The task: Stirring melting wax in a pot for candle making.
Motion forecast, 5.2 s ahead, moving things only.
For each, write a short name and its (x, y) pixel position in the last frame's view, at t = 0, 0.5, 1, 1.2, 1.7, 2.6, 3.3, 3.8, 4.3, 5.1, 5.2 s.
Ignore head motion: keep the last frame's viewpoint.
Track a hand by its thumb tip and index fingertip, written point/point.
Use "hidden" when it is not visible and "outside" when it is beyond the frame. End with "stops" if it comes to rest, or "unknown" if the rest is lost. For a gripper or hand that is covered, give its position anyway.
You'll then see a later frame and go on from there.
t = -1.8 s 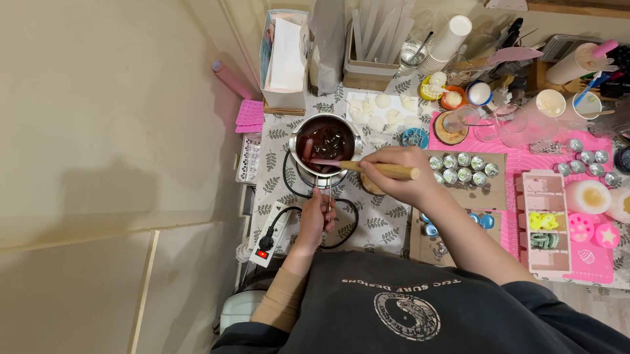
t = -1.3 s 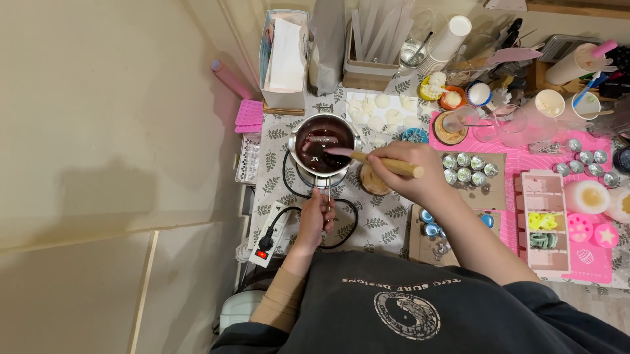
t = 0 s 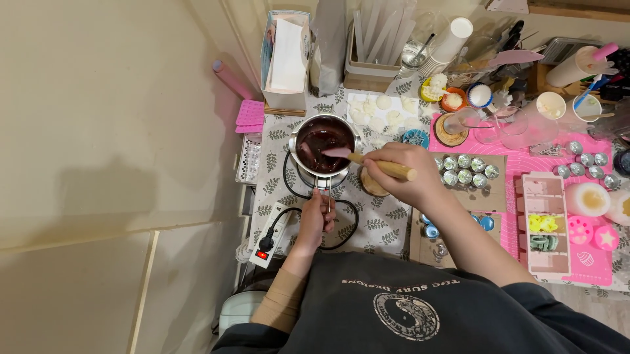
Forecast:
pink spatula with wooden handle: (364, 160) (358, 151) (351, 160) (362, 154) (355, 152) (364, 165) (359, 169) (365, 162) (358, 156) (363, 152) (368, 155)
right hand: (367, 164)/(368, 162) (361, 158)/(363, 154) (354, 166)/(354, 162) (366, 158)/(367, 155) (360, 158)/(360, 156) (369, 166)/(370, 164) (362, 170)/(364, 167) (369, 165)/(371, 165) (364, 164)/(364, 161) (368, 158)/(368, 154) (371, 160)/(373, 157)

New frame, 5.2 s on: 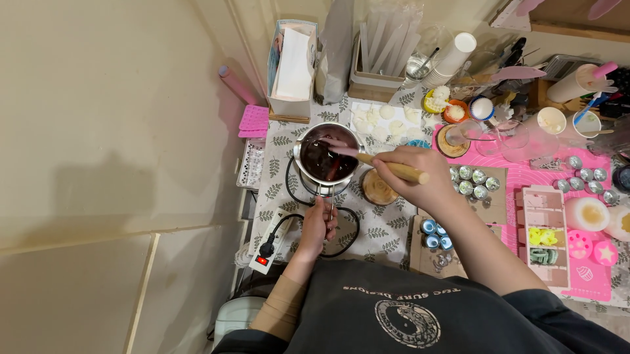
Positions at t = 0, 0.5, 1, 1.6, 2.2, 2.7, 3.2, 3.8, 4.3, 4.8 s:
pink spatula with wooden handle: (373, 160) (360, 161) (374, 160) (373, 157) (362, 158) (372, 154) (375, 159) (384, 154) (383, 159) (391, 182)
right hand: (376, 165)/(377, 162) (365, 165)/(366, 161) (379, 160)/(379, 157) (377, 156)/(376, 152) (368, 157)/(368, 152) (377, 152)/(376, 149) (388, 153)/(382, 152) (416, 143)/(402, 147) (405, 158)/(398, 156) (409, 203)/(407, 194)

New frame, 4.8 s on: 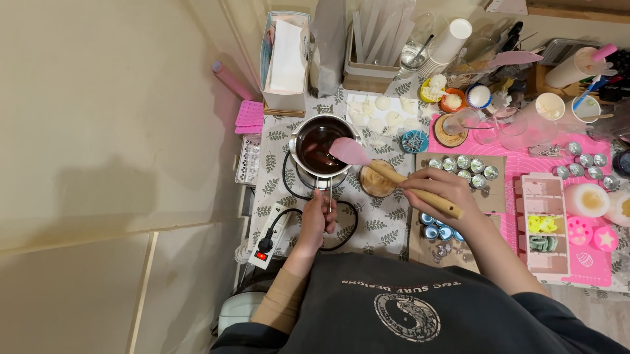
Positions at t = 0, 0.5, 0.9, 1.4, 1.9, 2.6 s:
pink spatula with wooden handle: (389, 173) (411, 174) (404, 142) (425, 130) (432, 133) (433, 137)
left hand: (315, 189)/(332, 207) (314, 188)/(332, 207) (315, 188)/(332, 206) (316, 188)/(332, 206) (316, 188)/(334, 207) (319, 189)/(328, 195)
right hand: (407, 194)/(404, 185) (427, 191)/(421, 182) (438, 128)/(430, 136) (462, 109)/(454, 124) (476, 109)/(458, 125) (474, 118)/(460, 127)

